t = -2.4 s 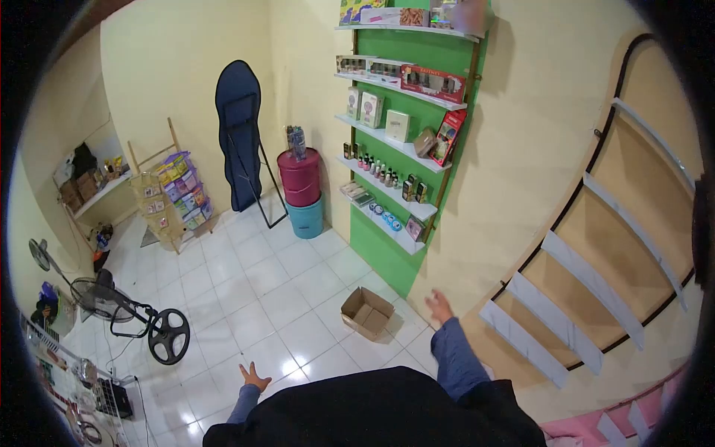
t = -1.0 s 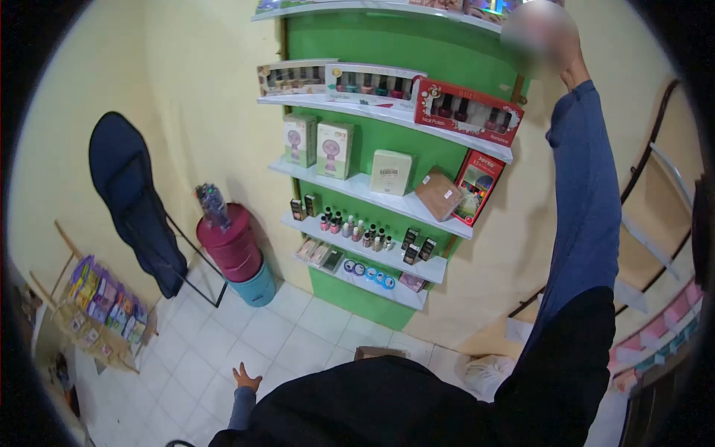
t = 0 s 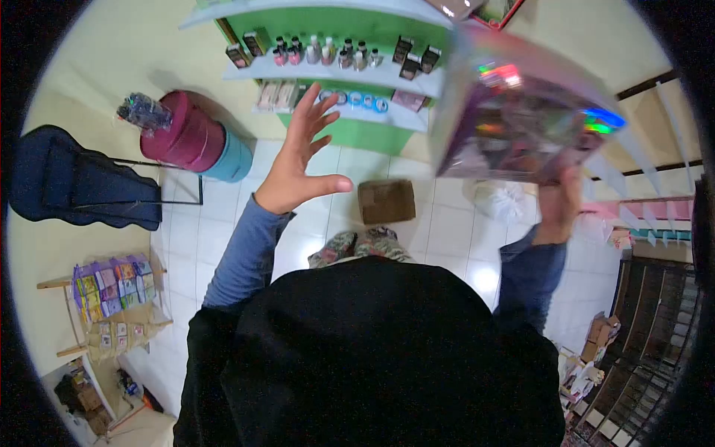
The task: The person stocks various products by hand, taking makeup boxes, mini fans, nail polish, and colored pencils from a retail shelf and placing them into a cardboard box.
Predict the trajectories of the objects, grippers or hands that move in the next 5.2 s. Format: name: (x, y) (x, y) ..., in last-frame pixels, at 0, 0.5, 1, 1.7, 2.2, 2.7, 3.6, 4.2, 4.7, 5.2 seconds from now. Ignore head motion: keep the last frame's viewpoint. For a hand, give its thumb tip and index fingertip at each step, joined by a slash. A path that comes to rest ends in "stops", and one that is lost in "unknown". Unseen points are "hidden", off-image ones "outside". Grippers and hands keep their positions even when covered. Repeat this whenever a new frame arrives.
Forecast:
holographic makeup box: (520, 110) (428, 188) (403, 197) (407, 184) (413, 187) (402, 201) (386, 201) (392, 192) (385, 203) (382, 199)
open cardboard box: (387, 201) (387, 201) (387, 201) (387, 201) (387, 201) (387, 201) (387, 201) (387, 198) (376, 204) (377, 187)
left hand: (351, 186)/(315, 87) (398, 211)/(383, 163) (384, 217)/(384, 177) (319, 187)/(317, 163) (310, 194)/(310, 176) (347, 215)/(344, 204) (363, 207)/(360, 195) (360, 206)/(358, 203) (338, 206)/(335, 203) (321, 205)/(315, 193)
right hand: (569, 175)/(566, 144) (463, 212)/(478, 167) (421, 218)/(418, 180) (422, 201)/(440, 180) (423, 197)/(442, 189) (405, 204)/(414, 215) (387, 210)/(385, 215) (403, 204)/(413, 198) (412, 218)/(415, 209) (436, 208)/(434, 193)

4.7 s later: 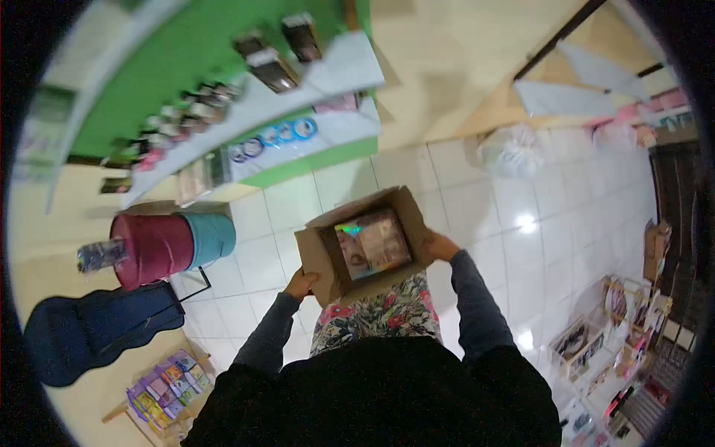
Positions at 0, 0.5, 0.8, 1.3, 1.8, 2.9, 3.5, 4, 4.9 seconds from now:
holographic makeup box: (373, 244) (336, 305) (313, 319) (261, 330) (172, 325) (132, 271) (125, 273) (115, 263) (112, 254)
open cardboard box: (364, 246) (325, 281) (306, 299) (257, 313) (168, 313) (132, 265) (125, 269) (114, 261) (106, 260)
plastic-wrapped water bottles: (102, 256) (102, 256) (102, 256) (102, 256) (102, 256) (93, 254) (88, 249) (82, 239) (78, 245)
left hand: (319, 273)/(317, 266) (250, 366)/(253, 325) (253, 377)/(253, 348) (210, 364)/(219, 347) (142, 367)/(147, 353) (91, 270)/(76, 244) (87, 257)/(77, 246) (84, 245)/(76, 236) (71, 244)/(64, 232)
right hand: (414, 245)/(415, 228) (425, 280)/(416, 248) (391, 286)/(382, 258) (321, 313)/(316, 290) (179, 314)/(176, 288) (130, 257)/(137, 241) (126, 263)/(128, 249) (110, 244)/(115, 233) (92, 241)/(99, 225)

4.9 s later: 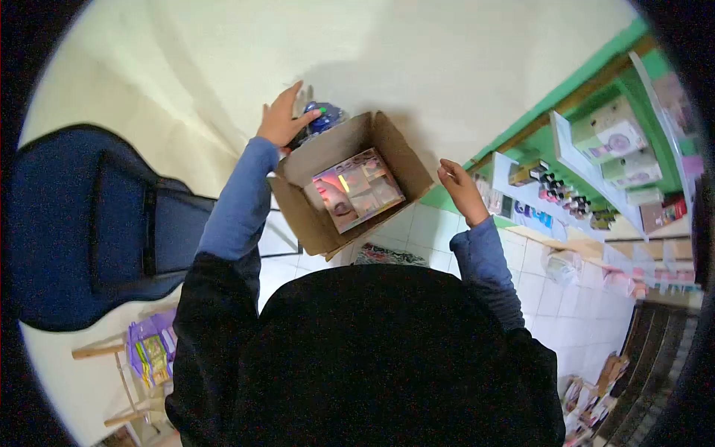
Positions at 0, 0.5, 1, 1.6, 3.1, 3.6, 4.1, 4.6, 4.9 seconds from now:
stack of pink-white flat packs: (481, 196) (481, 196) (481, 196) (481, 196) (481, 196) (481, 196) (479, 198) (478, 221) (419, 185)
left hand: (319, 113)/(299, 82) (383, 192)/(376, 136) (476, 237)/(474, 194) (488, 264)/(490, 232) (473, 278)/(470, 247) (440, 286)/(428, 258) (428, 264)/(415, 231) (302, 204)/(278, 185) (292, 216)/(281, 193)
right hand: (437, 173)/(440, 162) (523, 224)/(528, 211) (602, 244)/(610, 235) (559, 203)/(560, 193) (499, 224)/(491, 226) (470, 194)/(466, 194) (480, 196)/(472, 198) (493, 234)/(485, 233) (443, 199)/(440, 177)

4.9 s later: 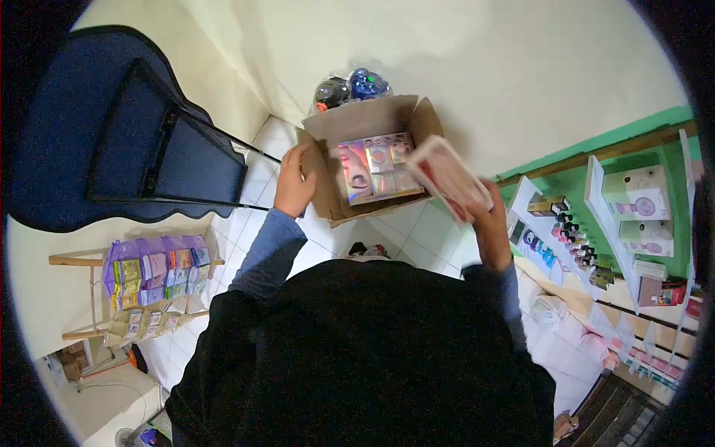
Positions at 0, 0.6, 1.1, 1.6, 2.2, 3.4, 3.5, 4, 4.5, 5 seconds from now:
stack of pink-white flat packs: (449, 179) (329, 168) (334, 159) stops
stack of pink-white flat packs: (512, 222) (512, 222) (512, 222) (512, 222) (512, 222) (512, 222) (512, 222) (506, 230) (491, 249) (397, 198)
left hand: (309, 172)/(306, 146) (308, 174)/(302, 145) (313, 174)/(308, 144) (316, 175)/(311, 146) (316, 177)/(313, 147) (444, 240)/(447, 209) (442, 247)/(443, 218) (468, 254)/(475, 229) (480, 251)/(462, 208) (401, 205)/(361, 151)
right hand: (468, 201)/(470, 179) (337, 177)/(347, 165) (334, 168)/(347, 148) (340, 187)/(341, 166) (339, 182)/(339, 160) (505, 225)/(499, 226) (505, 221)/(499, 222) (515, 225)/(509, 225) (505, 262)/(490, 249) (410, 203)/(401, 173)

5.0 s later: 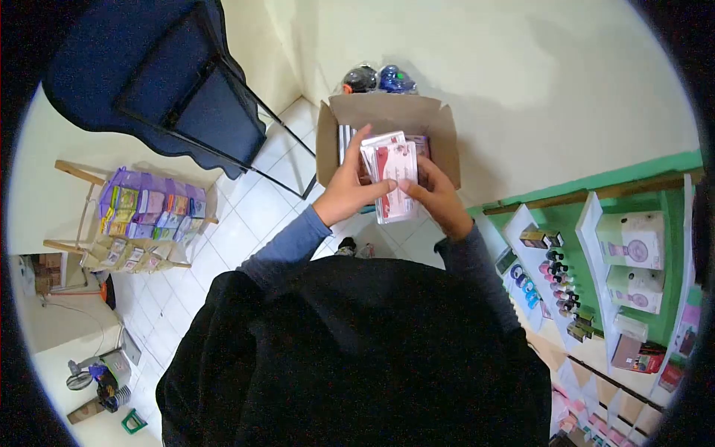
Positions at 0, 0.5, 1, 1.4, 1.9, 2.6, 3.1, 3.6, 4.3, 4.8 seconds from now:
stack of pink-white flat packs: (391, 177) (354, 153) (346, 153) (343, 156) (345, 161) (345, 174) (344, 172) (344, 184) (363, 168) (363, 168)
left hand: (392, 183)/(370, 128) (327, 156)/(311, 128) (332, 163)/(323, 128) (333, 164)/(325, 130) (333, 165)/(322, 130) (333, 166)/(323, 130) (336, 167)/(323, 131) (335, 169)/(323, 132) (365, 137)/(344, 94) (466, 248)/(489, 211)
right hand: (401, 184)/(401, 158) (355, 163)/(370, 138) (339, 171)/(350, 138) (343, 175)/(340, 140) (341, 183)/(339, 146) (353, 197)/(348, 169) (339, 179)/(341, 158) (341, 187)/(340, 171) (473, 242)/(475, 236) (498, 263)/(510, 277)

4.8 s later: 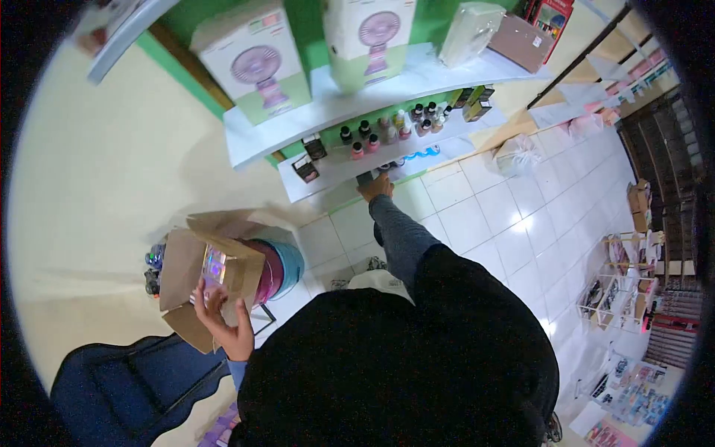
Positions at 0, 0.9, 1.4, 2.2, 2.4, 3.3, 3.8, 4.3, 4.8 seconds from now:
stack of dark green flat packs: (365, 179) (353, 226) (362, 239) (303, 268) (298, 269) (220, 288) (179, 257) (190, 247) (187, 252)
pink and black makeup palettes: hidden hidden hidden (458, 143) (457, 142) (485, 163) (429, 206) (352, 217) (274, 228)
left hand: (238, 302)/(197, 288) (338, 252)/(326, 240) (360, 237)/(353, 231) (304, 266)/(292, 261) (302, 271)/(286, 261) (241, 289)/(192, 280) (192, 274)/(164, 258) (190, 253)/(197, 239) (192, 260)/(190, 241)
right hand: (358, 190)/(383, 176) (363, 250)/(364, 219) (381, 262)/(373, 223) (444, 136)/(476, 130) (443, 128)/(451, 123) (474, 158)/(492, 154) (429, 216)/(442, 190) (357, 232)/(374, 196) (279, 251)/(291, 205)

